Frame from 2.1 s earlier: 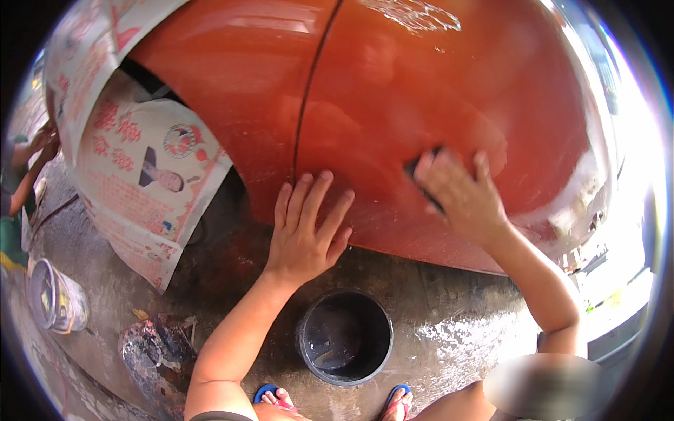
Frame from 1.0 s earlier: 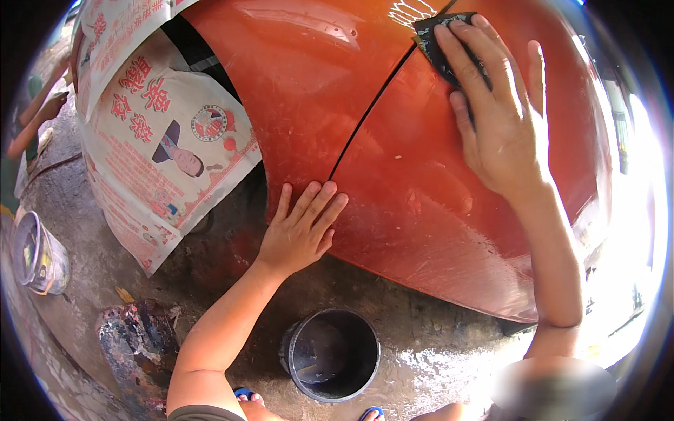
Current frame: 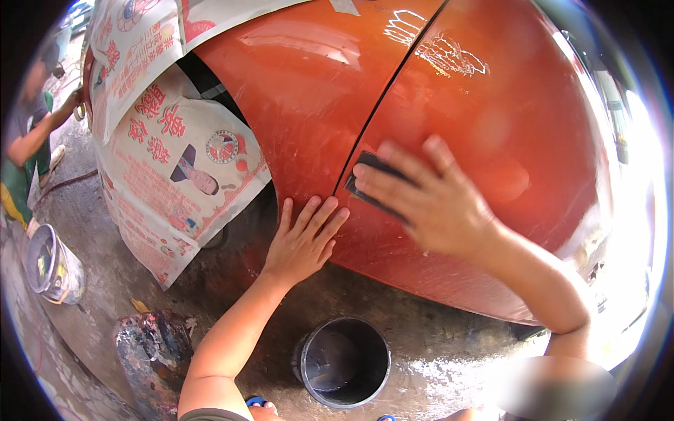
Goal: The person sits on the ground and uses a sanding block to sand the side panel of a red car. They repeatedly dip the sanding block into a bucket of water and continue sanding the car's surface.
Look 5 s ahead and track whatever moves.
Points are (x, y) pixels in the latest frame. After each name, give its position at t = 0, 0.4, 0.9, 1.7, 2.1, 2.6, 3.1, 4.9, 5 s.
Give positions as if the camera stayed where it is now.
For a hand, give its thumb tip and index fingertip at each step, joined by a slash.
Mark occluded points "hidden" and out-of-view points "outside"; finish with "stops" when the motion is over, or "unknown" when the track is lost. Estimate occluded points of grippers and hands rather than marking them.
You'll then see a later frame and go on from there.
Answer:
black sanding block with sandpaper: (381, 187) (422, 79) (391, 178) (412, 195) (407, 276) (313, 354) (312, 351) (364, 195) (370, 162)
left hand: (333, 242)/(343, 211) (333, 242)/(342, 209) (331, 243)/(340, 210) (326, 241)/(327, 203) (403, 125)/(395, 39) (384, 220)/(420, 186) (527, 167)/(549, 101) (350, 244)/(323, 206) (350, 244)/(323, 205)
right hand: (414, 188)/(374, 161) (424, 153)/(390, 106) (416, 193)/(383, 165) (416, 213)/(389, 173) (409, 306)/(399, 269) (316, 362)/(308, 347) (310, 351)/(307, 341) (381, 215)/(349, 183) (389, 199)/(361, 161)

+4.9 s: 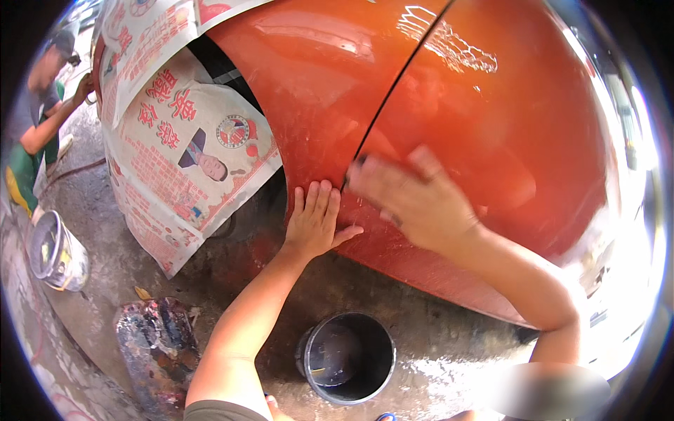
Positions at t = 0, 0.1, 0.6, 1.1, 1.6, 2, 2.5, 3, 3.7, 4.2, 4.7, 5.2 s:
black sanding block with sandpaper: (374, 181) (381, 148) (368, 206) (405, 167) (403, 167) (412, 241) (416, 252) (416, 180) (388, 169) (379, 180) (377, 195) (372, 353)
left hand: (357, 233)/(331, 192) (357, 233)/(331, 191) (359, 227)/(334, 183) (363, 226)/(341, 182) (364, 228)/(342, 182) (385, 236)/(387, 223) (391, 249)/(394, 239) (359, 198)/(364, 200) (333, 187)/(334, 193) (337, 190)/(333, 194) (334, 192)/(332, 194) (388, 180)/(386, 114)
right hand: (391, 202)/(360, 168) (399, 186)/(373, 145) (400, 223)/(369, 189) (430, 188)/(394, 158) (426, 199)/(399, 157) (423, 238)/(427, 210) (425, 248)/(436, 237) (421, 207)/(388, 188) (401, 183)/(377, 157) (400, 187)/(374, 166) (404, 215)/(371, 192) (374, 359)/(374, 341)

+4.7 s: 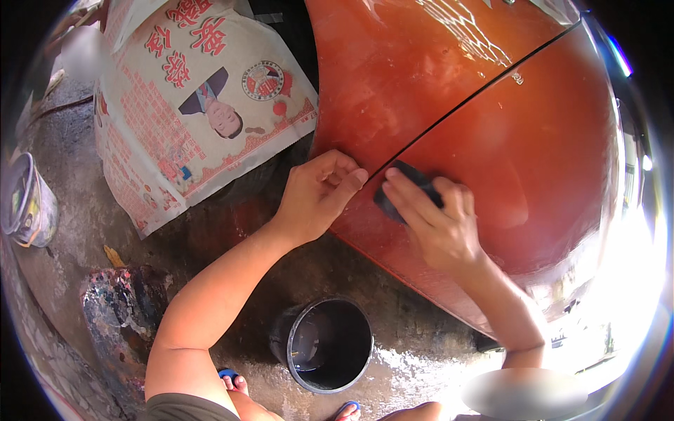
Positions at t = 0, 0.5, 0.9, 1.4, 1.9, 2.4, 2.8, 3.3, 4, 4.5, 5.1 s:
black sanding block with sandpaper: (406, 192) (358, 347) (370, 356) (388, 357) (387, 354) (379, 357) (308, 330) (355, 308) (460, 166) (453, 166) (402, 203)
left hand: (361, 179)/(357, 180) (419, 178)/(444, 114) (352, 247)/(364, 209) (385, 352)/(382, 344) (382, 350)/(375, 345) (368, 351)/(362, 348) (274, 345)/(277, 335) (346, 307)/(343, 300) (336, 226)/(358, 194) unknown
right hand: (428, 218)/(403, 188) (359, 353)/(361, 335) (376, 357)/(376, 344) (401, 349)/(401, 345) (395, 347)/(393, 344) (381, 357)/(385, 352) (318, 343)/(315, 329) (366, 306)/(360, 299) (436, 149)/(438, 160) (432, 148)/(434, 150) (400, 172)/(403, 181)

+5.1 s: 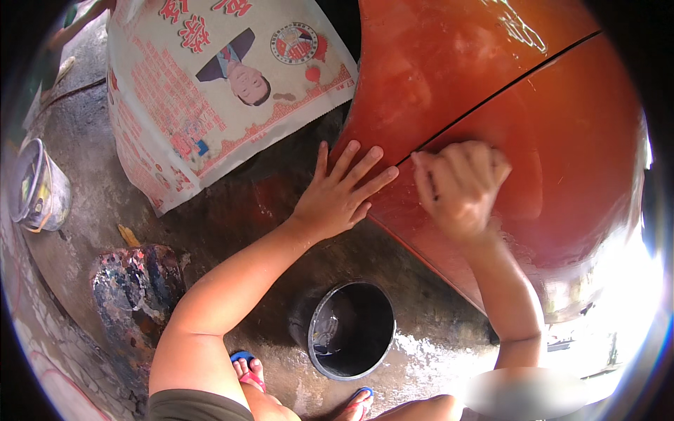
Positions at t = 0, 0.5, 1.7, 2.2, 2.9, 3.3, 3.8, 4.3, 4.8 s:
black sanding block with sandpaper: (442, 184) (441, 187) (433, 182) (369, 330) (363, 346) (360, 345) (363, 345) (351, 347) (349, 346)
left hand: (368, 204)/(393, 172) (367, 206)/(392, 173) (369, 202)/(389, 166) (448, 175)/(469, 111) (407, 198)/(409, 142) (549, 126)/(577, 67) (382, 298)/(393, 284) (343, 313)/(337, 306) (571, 215)/(615, 201)
right hand: (441, 150)/(445, 159) (444, 149)/(447, 153) (431, 174)/(436, 184) (373, 330)/(366, 323) (367, 349)/(357, 337) (359, 346)/(351, 339) (361, 349)/(350, 339) (356, 355)/(340, 345) (352, 347)/(339, 339)

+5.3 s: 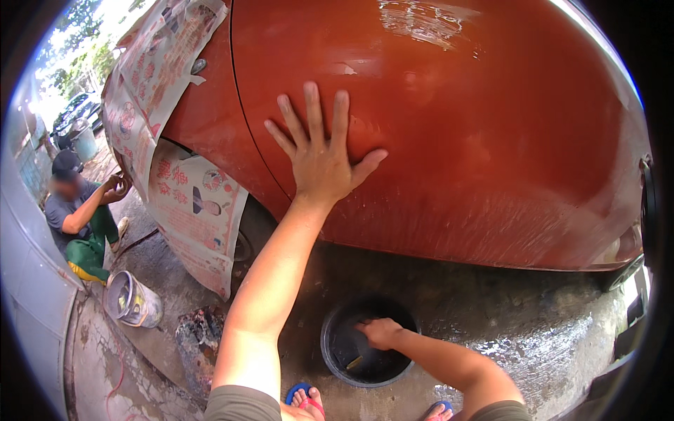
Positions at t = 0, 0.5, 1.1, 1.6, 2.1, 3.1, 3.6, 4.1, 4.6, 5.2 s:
black sanding block with sandpaper: (363, 332) (363, 338) (444, 99) (439, 118) (444, 151) (363, 91) (396, 304) (402, 325) (373, 328) (377, 347)
left hand: (380, 154)/(339, 95) (361, 228)/(385, 216) (355, 306)/(355, 292) (356, 307)/(356, 296) (356, 308)/(355, 297) (355, 308)/(355, 299) (376, 308)/(381, 284) (391, 321)/(397, 319) (375, 321)/(381, 327) (241, 296)/(229, 297)
right hand: (371, 343)/(356, 330) (358, 341)/(354, 327) (446, 140)/(428, 91) (418, 144)/(412, 90) (414, 176)/(406, 119) (377, 137)/(342, 84) (405, 306)/(405, 286) (416, 321)/(417, 317) (391, 343)/(372, 323) (378, 362)/(368, 344)

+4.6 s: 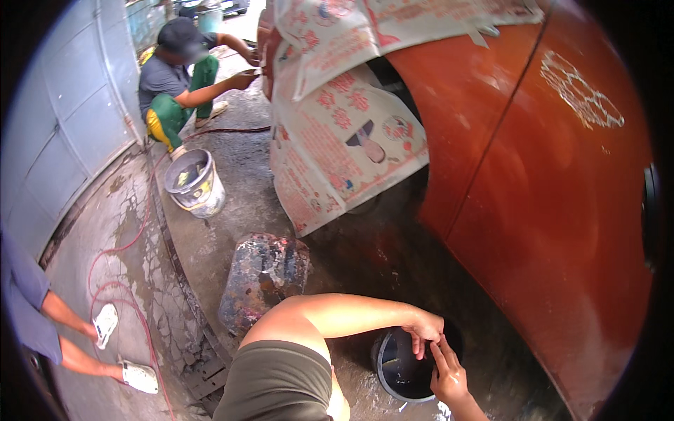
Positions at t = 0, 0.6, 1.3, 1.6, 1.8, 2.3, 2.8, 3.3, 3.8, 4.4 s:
black sanding block with sandpaper: (432, 347) (400, 358) (406, 373) (402, 372) (402, 373) (408, 374) (427, 362) (406, 362) (376, 367) (608, 292)
paint-splattered low stool: (263, 282) (263, 282) (266, 313) (266, 305) (270, 311) (277, 393) hidden hidden hidden hidden
left hand: (435, 342)/(434, 349) (326, 246)/(310, 238) (263, 253)/(255, 267) (260, 247)/(259, 262) (266, 266)/(255, 280) (283, 348)/(282, 364) (273, 330)/(276, 344) (331, 143)/(338, 156) (467, 296)/(476, 284) (457, 326)/(468, 316)
right hand: (435, 368)/(435, 343) (393, 372)/(394, 351) (403, 375)/(400, 363) (403, 377)/(402, 365) (401, 378)/(402, 370) (407, 378)/(408, 367) (424, 367)/(429, 352) (394, 365)/(410, 352) (376, 362)/(376, 362) (599, 294)/(612, 306)

